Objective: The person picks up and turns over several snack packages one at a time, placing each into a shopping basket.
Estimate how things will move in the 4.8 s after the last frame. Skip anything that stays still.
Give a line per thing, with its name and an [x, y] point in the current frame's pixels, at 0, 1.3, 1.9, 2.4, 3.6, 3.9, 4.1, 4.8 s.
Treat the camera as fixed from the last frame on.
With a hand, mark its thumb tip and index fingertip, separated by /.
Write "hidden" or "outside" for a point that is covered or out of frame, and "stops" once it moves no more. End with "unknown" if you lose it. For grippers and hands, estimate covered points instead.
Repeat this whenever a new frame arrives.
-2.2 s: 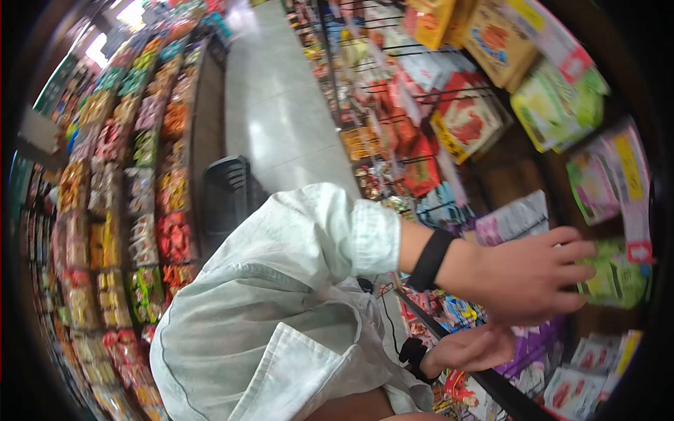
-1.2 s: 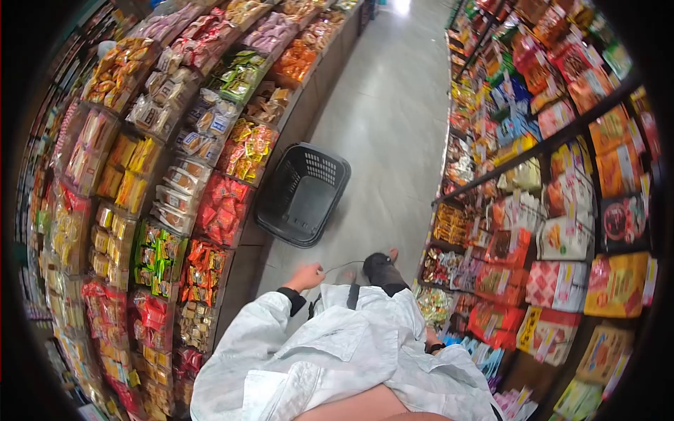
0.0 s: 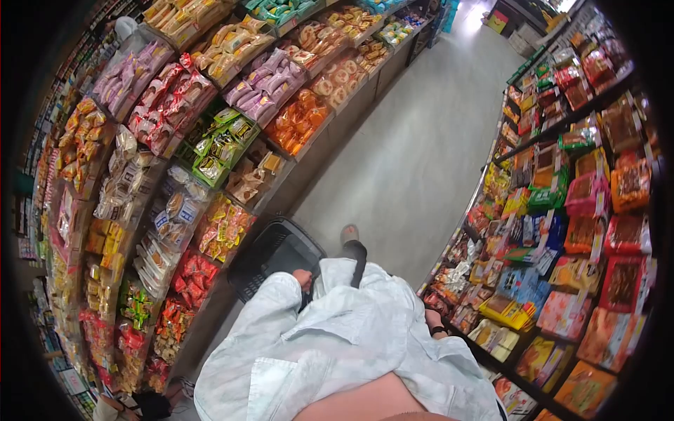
small lilac snack packet: hidden [269, 83] [296, 92] [330, 90] [321, 266] [309, 291] [289, 304] [279, 256]
left hand: [311, 275]/[311, 279] [274, 89]/[266, 78] [288, 97]/[296, 97] [310, 89]/[326, 102] [317, 279]/[331, 277] [310, 303]/[319, 293] [293, 315]/[294, 303] [254, 302]/[250, 301]
right hand: [420, 309]/[418, 315] [358, 75]/[357, 76] [339, 74]/[338, 75] [340, 78]/[338, 84] [327, 255]/[313, 246] [318, 302]/[297, 291] [301, 308]/[279, 300] [245, 280]/[236, 275]

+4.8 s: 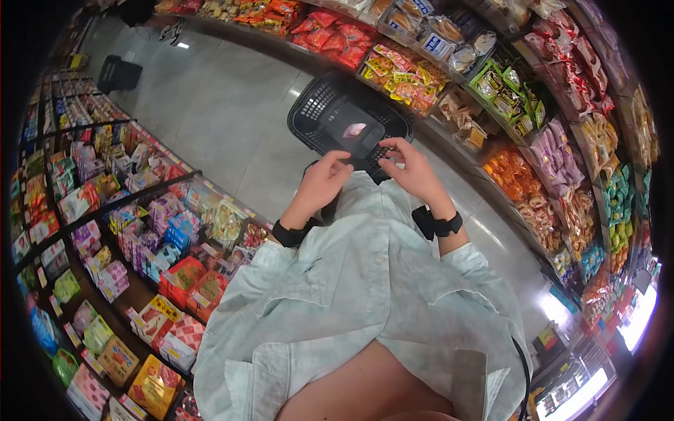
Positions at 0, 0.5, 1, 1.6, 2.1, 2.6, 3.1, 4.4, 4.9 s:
small lilac snack packet: hidden hidden [540, 154] [540, 154] [540, 154] [542, 154] [566, 220] [494, 297] [396, 319]
left hand: [350, 170]/[347, 157] [345, 178]/[349, 169] [383, 212]/[385, 202] [455, 261]/[457, 250] [514, 204]/[516, 196] [538, 157]/[548, 153] [567, 228]/[578, 208] [498, 313]/[492, 311] [387, 329]/[392, 320]
right hand: [382, 162]/[384, 143] [388, 207]/[395, 194] [404, 256]/[411, 244] [462, 292]/[467, 284] [489, 284]/[492, 278] [531, 252]/[531, 248] [562, 241]/[565, 232] [494, 290]/[480, 300] [409, 318]/[406, 323]

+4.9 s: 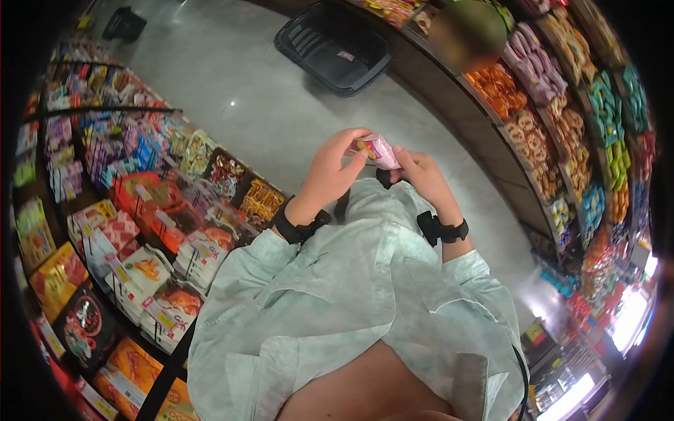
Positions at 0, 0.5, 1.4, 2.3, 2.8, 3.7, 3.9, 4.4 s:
small lilac snack packet: [377, 151] [312, 132] [332, 3] [348, 70] stops
left hand: [364, 153]/[370, 133] [288, 146]/[290, 137] [312, 8]/[318, 3] [317, 53]/[333, 51] [395, 111]/[408, 101] [508, 94]/[508, 92] [532, 75]/[536, 70] [529, 67]/[532, 65]
right hand: [396, 147]/[392, 174] [322, 141]/[328, 128] [346, 13]/[359, 1] [334, 79]/[347, 81] [400, 144]/[408, 141] [485, 162]/[486, 165] [512, 142]/[511, 145] [525, 136]/[524, 138]

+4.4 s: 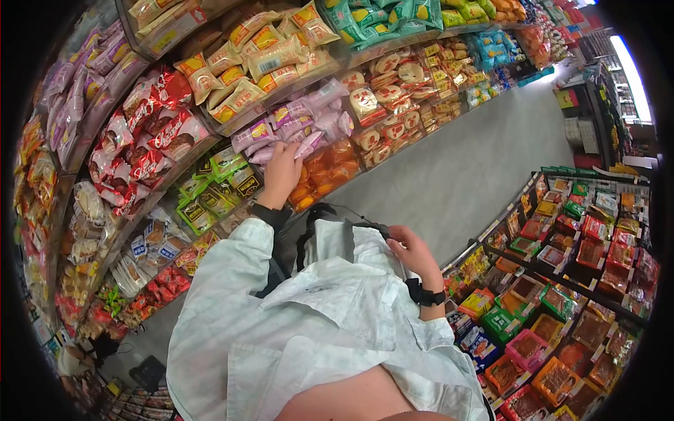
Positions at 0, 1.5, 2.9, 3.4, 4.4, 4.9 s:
small lilac snack packet: [306, 145] [376, 266] [258, 295] [253, 288] stops
left hand: [300, 158]/[297, 145] [388, 338]/[376, 326] [242, 379]/[234, 373] [236, 368]/[229, 358] [298, 359]/[292, 347] [359, 346]/[358, 333]
right hand: [389, 242]/[391, 230] [404, 302]/[405, 301] [236, 363]/[226, 352] [244, 363]/[240, 350] [340, 361]/[338, 349] [379, 348]/[380, 336]

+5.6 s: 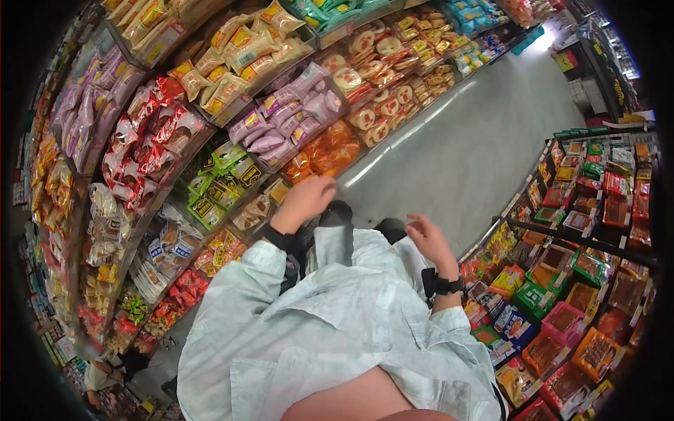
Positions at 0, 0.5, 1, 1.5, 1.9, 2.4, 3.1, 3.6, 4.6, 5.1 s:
small lilac snack packet: [304, 129] [304, 129] [322, 118] [393, 140] [360, 244] [332, 315] [243, 321] [270, 277] stops
left hand: [332, 191]/[331, 184] [344, 135]/[344, 117] [350, 103]/[344, 100] [417, 137]/[407, 130] [365, 268]/[344, 263] [338, 336]/[332, 335] [252, 340]/[240, 337] [279, 338]/[270, 332] [358, 310]/[349, 299] [401, 258]/[393, 246]
right hand: [408, 228]/[410, 216] [415, 176]/[413, 168] [424, 108]/[419, 105] [404, 147]/[380, 130] [372, 253]/[363, 240] [322, 331]/[333, 312] [255, 328]/[236, 323] [275, 335]/[268, 324] [388, 304]/[384, 293] [440, 261]/[436, 250]

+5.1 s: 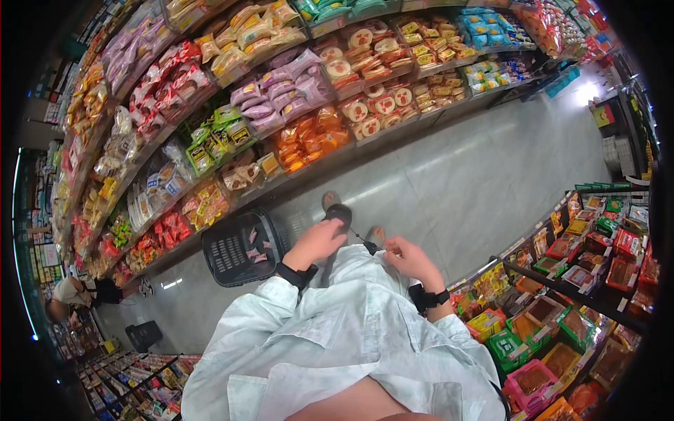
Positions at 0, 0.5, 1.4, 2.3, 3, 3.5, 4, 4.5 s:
small lilac snack packet: hidden [304, 82] [340, 102] [380, 218] [257, 320] [215, 317] [232, 266] [241, 243]
left hand: [343, 239]/[340, 226] [315, 93]/[305, 75] [340, 123]/[343, 101] [373, 238]/[362, 219] [255, 329]/[255, 319] [224, 330]/[222, 319] [198, 307]/[196, 299] [204, 311]/[207, 302]
right hand: [385, 255]/[386, 245] [395, 183]/[399, 177] [349, 105]/[349, 90] [394, 206]/[391, 204] [260, 313]/[258, 305] [217, 319]/[212, 300] [188, 290]/[186, 282] [212, 306]/[214, 297]

